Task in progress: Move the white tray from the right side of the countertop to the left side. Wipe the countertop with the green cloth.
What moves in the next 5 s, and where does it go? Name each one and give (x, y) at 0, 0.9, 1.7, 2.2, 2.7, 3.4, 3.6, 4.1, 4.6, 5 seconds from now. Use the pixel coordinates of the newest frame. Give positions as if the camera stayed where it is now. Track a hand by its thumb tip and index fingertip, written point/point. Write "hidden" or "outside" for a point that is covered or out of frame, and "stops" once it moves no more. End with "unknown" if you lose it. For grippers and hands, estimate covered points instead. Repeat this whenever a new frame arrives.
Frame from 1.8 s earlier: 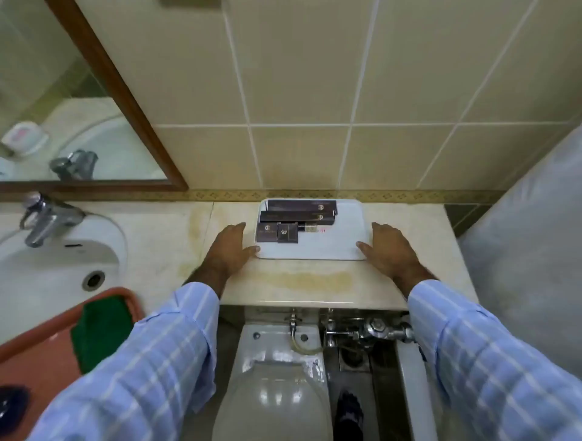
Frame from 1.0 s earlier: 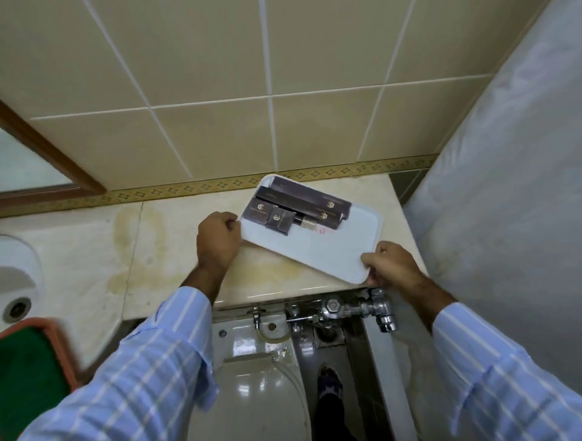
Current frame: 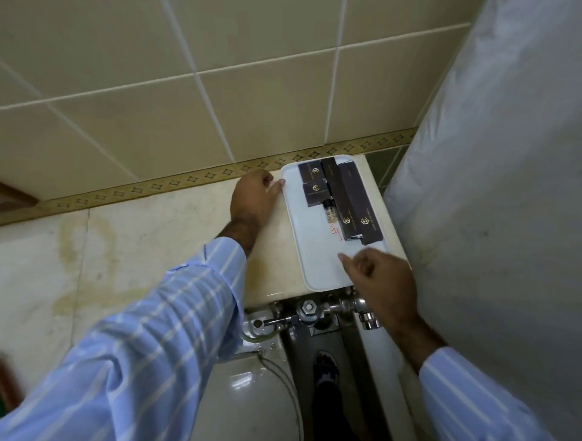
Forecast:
white tray with toiletries: (332, 223) (322, 216) stops
green cloth: outside outside outside (35, 325) (103, 265) (73, 297) (75, 254) (163, 269) (214, 231) (183, 293)
left hand: (282, 179)/(273, 182) outside outside (65, 307)/(41, 302) (127, 264)/(114, 241) (100, 295)/(79, 274) (101, 240)/(74, 231) (101, 264)/(82, 248) stops
right hand: (342, 253)/(355, 270) outside outside/(2, 379) (153, 239)/(157, 221) (180, 226)/(170, 206) (183, 220)/(169, 207) (182, 220)/(169, 205) (175, 207)/(170, 197) (174, 236)/(199, 207) (141, 317)/(156, 273)

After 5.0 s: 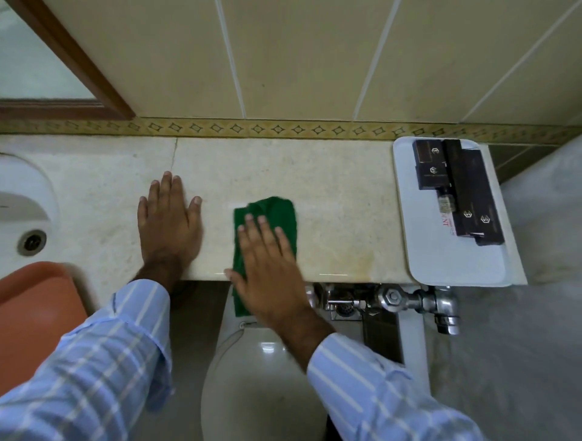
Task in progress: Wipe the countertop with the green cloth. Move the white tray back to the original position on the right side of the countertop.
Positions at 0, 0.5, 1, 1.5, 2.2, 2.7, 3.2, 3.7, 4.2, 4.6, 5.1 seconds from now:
white tray with toiletries: (450, 209) (450, 209) (450, 209) (450, 209) (450, 209) (450, 209) (450, 209) (453, 217) (371, 210) (327, 181) (330, 180)
green cloth: (265, 250) (327, 258) (347, 232) (234, 216) (160, 183) (145, 189) (136, 188) (136, 188) (136, 188) (136, 188) (149, 187)
left hand: (193, 200)/(173, 179) (192, 199)/(172, 179) (194, 198)/(173, 176) (190, 193)/(175, 189) (111, 170)/(93, 168) (136, 175)/(102, 157) (401, 166)/(390, 126) (396, 158)/(391, 142) (278, 223)/(274, 220) (250, 213)/(244, 212) (127, 175)/(106, 175)
right hand: (231, 266)/(250, 223) (290, 273)/(318, 239) (313, 222)/(348, 203) (240, 199)/(236, 187) (188, 185)/(188, 173) (219, 190)/(225, 155) (483, 263)/(505, 240) (515, 283)/(513, 273) (459, 199)/(468, 185) (397, 156)/(401, 151) (257, 143)/(256, 141)

